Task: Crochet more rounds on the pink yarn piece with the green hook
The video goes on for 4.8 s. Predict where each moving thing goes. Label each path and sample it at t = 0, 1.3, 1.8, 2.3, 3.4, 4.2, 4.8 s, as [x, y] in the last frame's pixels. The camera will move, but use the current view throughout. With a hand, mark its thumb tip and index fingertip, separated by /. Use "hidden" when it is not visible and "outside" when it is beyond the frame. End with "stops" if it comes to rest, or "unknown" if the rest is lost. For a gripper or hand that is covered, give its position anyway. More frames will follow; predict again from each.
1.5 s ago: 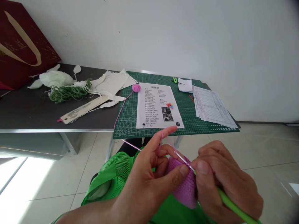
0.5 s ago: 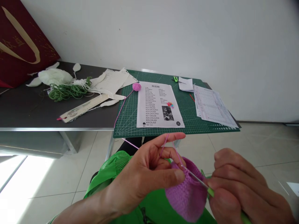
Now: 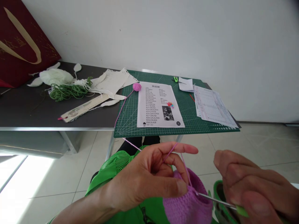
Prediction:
pink crochet piece: [188, 202] [183, 183] [183, 189] [183, 196] [178, 172] [176, 176] [175, 181]
green crochet hook: hidden [204, 193] [213, 195] [216, 196] [217, 201] [205, 190] [218, 198]
left hand: [199, 190]/[200, 152] [193, 179]/[180, 116] [191, 179]/[183, 120] [193, 185]/[190, 127] [182, 168]/[179, 121] [180, 163]/[172, 123] [184, 166]/[177, 126]

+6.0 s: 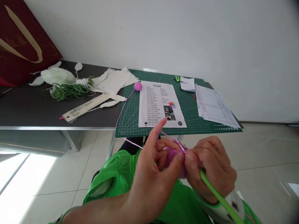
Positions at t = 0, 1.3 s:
pink crochet piece: [175, 162] [182, 165]
green crochet hook: [208, 183] [222, 182]
left hand: [187, 152]/[164, 120] [197, 162]/[168, 118]
right hand: [187, 148]/[188, 165] [203, 154]/[193, 167]

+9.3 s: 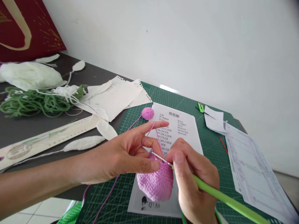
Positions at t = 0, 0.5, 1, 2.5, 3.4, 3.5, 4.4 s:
pink crochet piece: [156, 179] [153, 177] [151, 186] [154, 174] [151, 187] [151, 188] [155, 189]
green crochet hook: [206, 187] [188, 188] [209, 190] [180, 207] [200, 211] [199, 208] [199, 206]
left hand: [164, 165]/[170, 125] [165, 163]/[167, 123] [164, 170]/[167, 125] [171, 158]/[161, 118] [167, 178]/[171, 133] [168, 175]/[170, 132] [168, 176]/[173, 133]
right hand: [173, 151]/[170, 172] [169, 156]/[167, 168] [176, 164]/[166, 177] [170, 173]/[164, 172] [178, 174]/[185, 206] [180, 176]/[181, 206] [186, 173]/[184, 208]

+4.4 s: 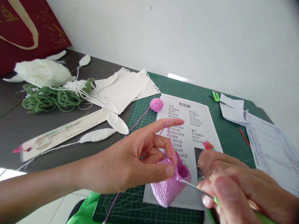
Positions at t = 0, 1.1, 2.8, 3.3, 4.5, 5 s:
pink crochet piece: [170, 182] [175, 187] [173, 194] [176, 192] hidden hidden
green crochet hook: [227, 205] [216, 200] hidden [223, 206] hidden hidden
left hand: [185, 169]/[186, 123] [195, 171]/[187, 124] [184, 176]/[186, 135] [189, 179]/[192, 133] unknown
right hand: [208, 167]/[207, 205] [190, 157]/[195, 192] unknown

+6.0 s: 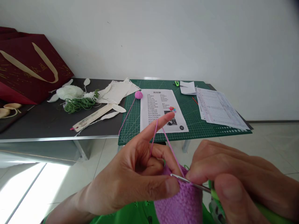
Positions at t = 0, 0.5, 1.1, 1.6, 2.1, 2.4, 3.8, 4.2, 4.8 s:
pink crochet piece: [179, 199] [181, 196] [179, 189] [176, 199] [173, 198] [165, 179] [163, 191] [167, 198] [168, 181]
green crochet hook: hidden [232, 195] [229, 186] hidden [211, 201] [202, 204] hidden hidden [191, 195]
left hand: [182, 182]/[177, 115] [187, 181]/[184, 116] [178, 171]/[175, 112] [179, 180]/[176, 116] [183, 182]/[171, 113] [172, 160]/[159, 111] [168, 167]/[163, 123] [175, 180]/[172, 126] [182, 182]/[157, 123]

